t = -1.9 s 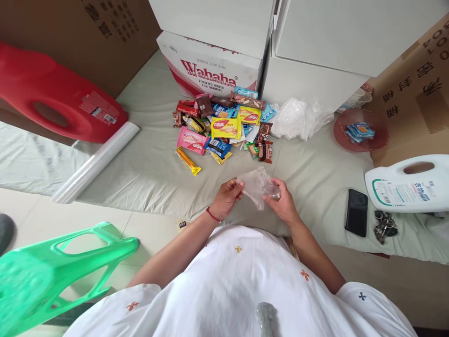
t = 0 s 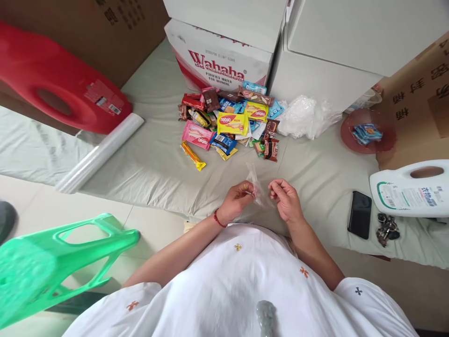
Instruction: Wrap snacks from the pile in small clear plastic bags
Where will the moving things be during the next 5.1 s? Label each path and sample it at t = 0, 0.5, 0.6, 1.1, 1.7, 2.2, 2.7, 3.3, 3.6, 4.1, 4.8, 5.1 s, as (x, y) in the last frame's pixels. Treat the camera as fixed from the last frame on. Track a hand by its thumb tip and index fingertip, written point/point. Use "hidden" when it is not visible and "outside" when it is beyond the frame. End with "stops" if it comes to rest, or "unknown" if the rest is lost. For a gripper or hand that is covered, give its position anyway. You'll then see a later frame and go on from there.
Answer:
clear plastic bag: (255, 185) (252, 183) (253, 183) (256, 187) (269, 185) (264, 190) (257, 188) (262, 194) (260, 193) (261, 195) (268, 193) (271, 191)
left hand: (257, 197)/(255, 198) (257, 197)/(254, 199) (258, 199)/(255, 201) (248, 196)/(244, 197) (255, 198)/(250, 202) (229, 186)/(225, 191) unknown
right hand: (273, 182)/(270, 187) (267, 179)/(269, 185) (267, 178)/(268, 186) (276, 180)/(280, 188) (276, 182)/(279, 189) (296, 184)/(298, 188) (292, 188)/(294, 193) (294, 193)/(295, 198) (287, 195)/(288, 183) (283, 166)/(283, 171) (282, 172)/(285, 178) (284, 174)/(286, 176)

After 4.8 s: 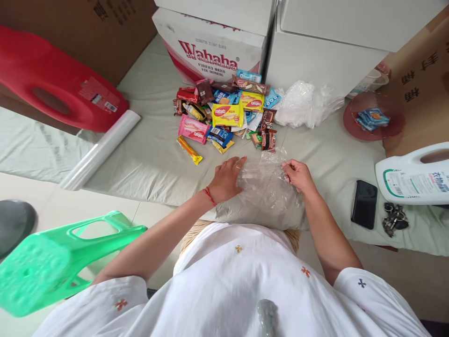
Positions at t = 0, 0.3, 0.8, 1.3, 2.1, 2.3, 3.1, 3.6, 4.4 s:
clear plastic bag: (267, 185) (270, 183) (272, 183) (273, 190) (269, 192) (258, 191) (233, 183) (256, 172) (253, 176)
left hand: (241, 188)/(246, 157) (242, 189)/(237, 155) (264, 186)/(253, 163) (248, 191)/(242, 191) (242, 202)/(238, 199) (225, 212)/(221, 211) (193, 181)/(192, 181) (220, 153)/(228, 143) (213, 189)/(217, 196)
right hand: (280, 163)/(284, 169) (283, 165)/(285, 167) (281, 167)/(282, 167) (301, 181)/(304, 177) (263, 156)/(262, 157) (244, 155)/(246, 157) (250, 151)/(255, 155) (276, 146)/(277, 154) (283, 149)/(281, 157)

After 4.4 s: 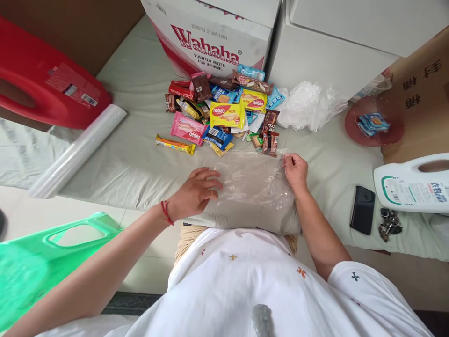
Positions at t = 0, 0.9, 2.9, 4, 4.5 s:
clear plastic bag: (254, 182) (258, 190) (251, 194) stops
light blue snack packet: (276, 98) (276, 98) hidden (222, 90) (306, 169)
light blue snack packet: (251, 72) (251, 72) (251, 72) (220, 77) (303, 166)
left hand: (211, 197)/(216, 204) (241, 174)/(238, 160) (237, 177)/(234, 161) stops

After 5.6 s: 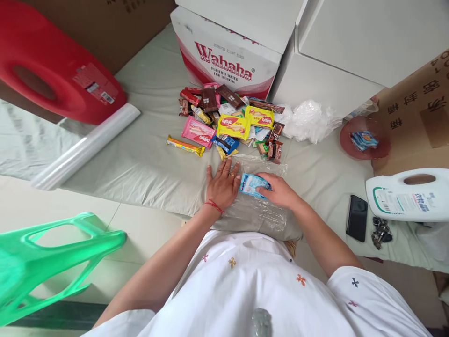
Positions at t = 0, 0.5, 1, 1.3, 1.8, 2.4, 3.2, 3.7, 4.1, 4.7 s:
clear plastic bag: (257, 200) (257, 200) (257, 200) (257, 200) (253, 195) (247, 196) (249, 200) (249, 198) (245, 193) (238, 186)
light blue snack packet: (254, 185) (248, 184) (247, 186) (248, 183) (250, 184) (244, 184) (248, 181) (250, 185) (250, 186) (243, 185)
light blue snack packet: (254, 185) (248, 184) (246, 186) (248, 183) (250, 184) (244, 184) (248, 181) (250, 185) (250, 186) (243, 185)
left hand: (238, 177)/(239, 163) (237, 178)/(239, 165) (236, 177)/(236, 164) (233, 175)/(233, 162) (232, 175)/(232, 161) (222, 181)/(225, 168) (239, 195)/(252, 188) (237, 194)/(247, 190) (236, 192)/(245, 192) (219, 187)/(218, 183)
right hand: (258, 187)/(253, 177) (251, 187)/(245, 177) (251, 187)/(243, 177) (251, 182)/(245, 173) (250, 163)/(248, 162) (251, 190)/(241, 188) (251, 192)/(242, 194) (266, 217)/(259, 217) (254, 174)/(250, 175) (250, 175)/(248, 176)

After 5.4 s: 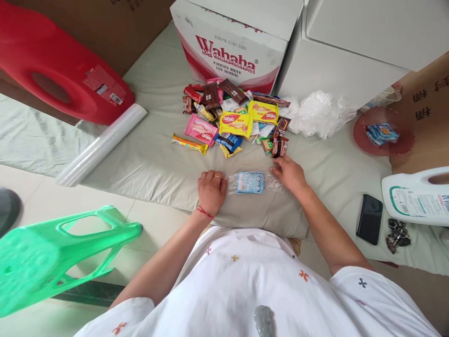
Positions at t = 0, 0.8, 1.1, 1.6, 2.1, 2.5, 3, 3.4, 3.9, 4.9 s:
clear plastic bag: (248, 183) (256, 184) (263, 185) (265, 183) (254, 179) (255, 177) (255, 180) (250, 175) (253, 189) (388, 128)
light blue snack packet: (249, 183) (252, 185) (258, 184) (259, 182) (254, 177) (255, 176) (254, 179) (250, 175) (253, 189) (387, 128)
light blue snack packet: (249, 183) (252, 185) (258, 184) (259, 182) (254, 177) (255, 176) (254, 179) (250, 175) (253, 189) (387, 128)
left hand: (225, 178)/(224, 181) (243, 180)/(252, 177) (249, 182)/(257, 172) (260, 186)/(253, 166) (249, 192)/(245, 165) (256, 193)/(265, 184) (248, 186)/(253, 173) (233, 177)/(237, 160) (255, 184)/(251, 182) (231, 187)/(229, 185)
right hand: (272, 167)/(271, 163) (260, 182)/(252, 180) (273, 177)/(280, 169) (271, 175)/(273, 176) (247, 191)/(241, 182) (247, 204)/(243, 193) (259, 194)/(249, 181) (258, 175)/(250, 170) (257, 182)/(252, 183) (410, 132)/(397, 145)

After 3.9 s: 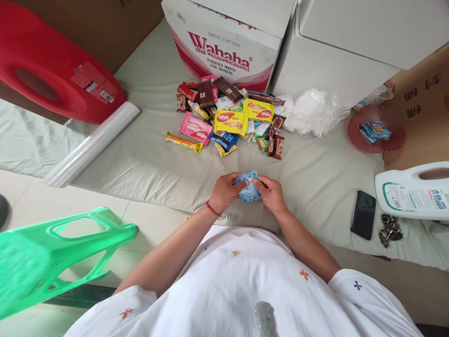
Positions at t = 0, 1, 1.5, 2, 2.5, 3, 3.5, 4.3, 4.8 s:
clear plastic bag: (248, 186) (380, 125) (373, 128) stops
light blue snack packet: (248, 186) (380, 125) (373, 128) stops
light blue snack packet: (248, 186) (380, 125) (373, 128) stops
clear plastic bag: hidden hidden hidden (325, 104) (274, 140) (267, 148) (248, 145) (237, 182) (234, 185)
small crumpled clear plastic bag: hidden hidden hidden hidden hidden hidden (302, 120) (295, 156) (300, 151)
left hand: (251, 181)/(247, 180) (226, 185)/(225, 184) (206, 186)/(210, 181) (205, 189)/(211, 186) (268, 153)/(269, 145) (262, 155)/(263, 154) (233, 156)/(227, 155) (219, 178)/(216, 177) (218, 180)/(214, 180)
right hand: (253, 180)/(248, 181) (402, 128)/(389, 141) (304, 127)/(304, 128) (332, 101)/(334, 110) (276, 145)/(282, 144) (273, 154)/(277, 149) (316, 105)/(321, 106) (298, 147)/(300, 146) (296, 141)/(305, 136)

